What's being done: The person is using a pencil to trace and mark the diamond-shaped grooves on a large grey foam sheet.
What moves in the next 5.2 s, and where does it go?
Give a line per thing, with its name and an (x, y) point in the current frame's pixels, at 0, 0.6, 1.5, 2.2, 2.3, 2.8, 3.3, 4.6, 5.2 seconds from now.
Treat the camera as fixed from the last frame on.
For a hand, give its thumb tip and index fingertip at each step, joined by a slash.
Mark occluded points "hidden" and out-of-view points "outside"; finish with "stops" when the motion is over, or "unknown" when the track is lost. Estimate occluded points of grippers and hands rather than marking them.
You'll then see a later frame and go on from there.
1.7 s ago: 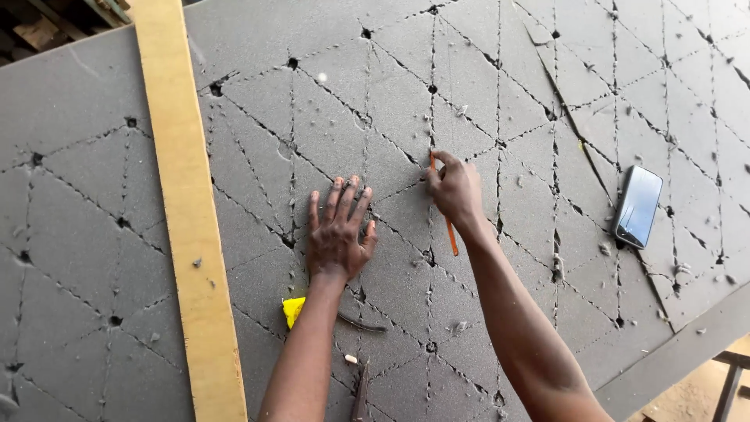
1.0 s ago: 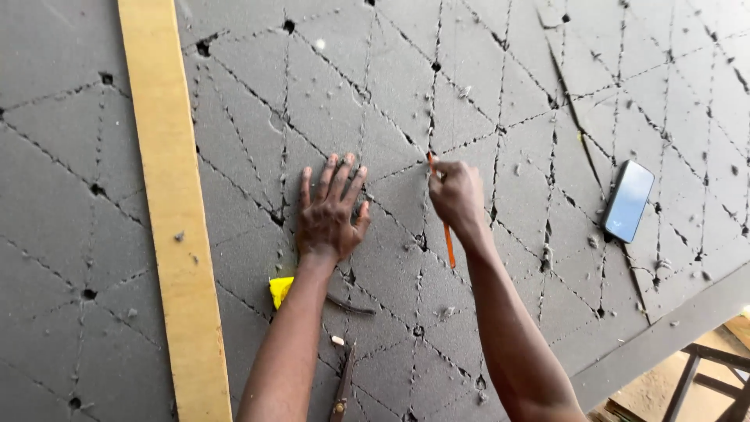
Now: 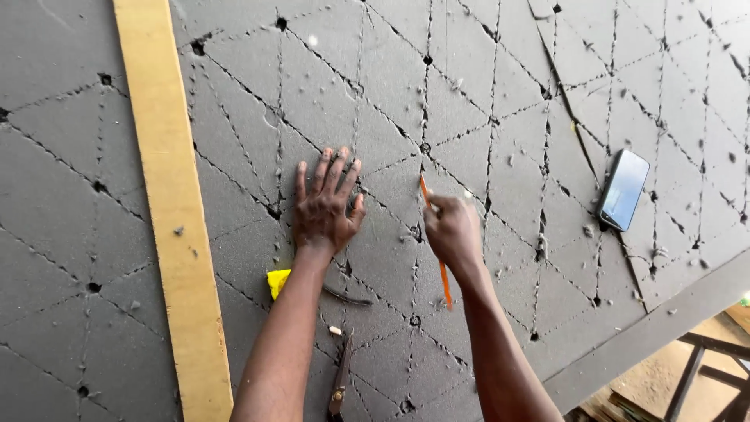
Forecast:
thin orange pencil-like blade: (438, 243) (431, 259) (431, 300) (432, 331) (429, 344) (421, 349) (423, 384) outside outside
left hand: (361, 197)/(358, 164) (392, 238)/(382, 203) (408, 277)/(402, 240) (408, 297)/(403, 261) (407, 296)/(402, 260) (405, 291)/(404, 259) (405, 290)/(402, 258) (408, 338)/(409, 306) (409, 335)/(408, 304)
right hand: (426, 211)/(421, 199) (423, 230)/(417, 213) (425, 278)/(421, 267) (426, 310)/(423, 292) (422, 326)/(420, 308) (412, 320)/(408, 300) (419, 348)/(415, 332) (427, 399)/(426, 370) (414, 400)/(413, 378)

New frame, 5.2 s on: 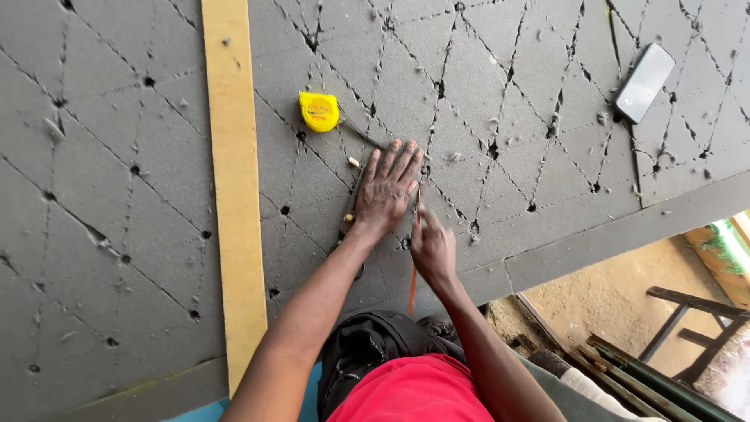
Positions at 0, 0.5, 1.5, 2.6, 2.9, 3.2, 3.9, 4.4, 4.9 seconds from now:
thin orange pencil-like blade: (416, 253) (411, 267) (407, 305) (515, 272) (517, 261) (475, 173) outside outside outside
black-handled scissors: (348, 220) (348, 220) (348, 220) (348, 199) (352, 199) (314, 190) hidden hidden hidden
left hand: (415, 183)/(419, 153) (416, 183)/(421, 153) (419, 184)/(420, 154) (351, 239)/(366, 204) (352, 228)/(361, 199) (317, 228)/(323, 196) outside outside outside
right hand: (413, 228)/(415, 213) (412, 240)/(409, 228) (404, 279)/(402, 266) (503, 252)/(489, 231) (508, 240)/(497, 216) (470, 145)/(470, 124) outside outside outside

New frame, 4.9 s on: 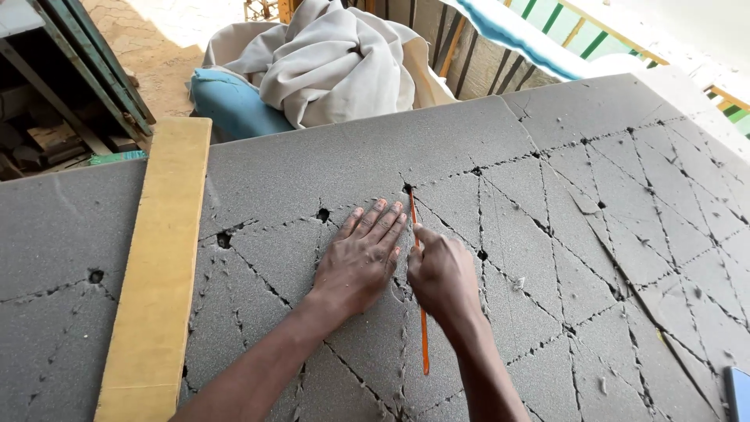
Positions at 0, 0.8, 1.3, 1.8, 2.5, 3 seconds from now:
thin orange pencil-like blade: (420, 281) (426, 294) (432, 324) (426, 353) (422, 378) (423, 411)
right hand: (418, 255)/(412, 232) (413, 260)/(406, 251) (415, 285)/(403, 274) (409, 305)/(400, 286) (399, 321)/(397, 301) (403, 350)/(401, 328)

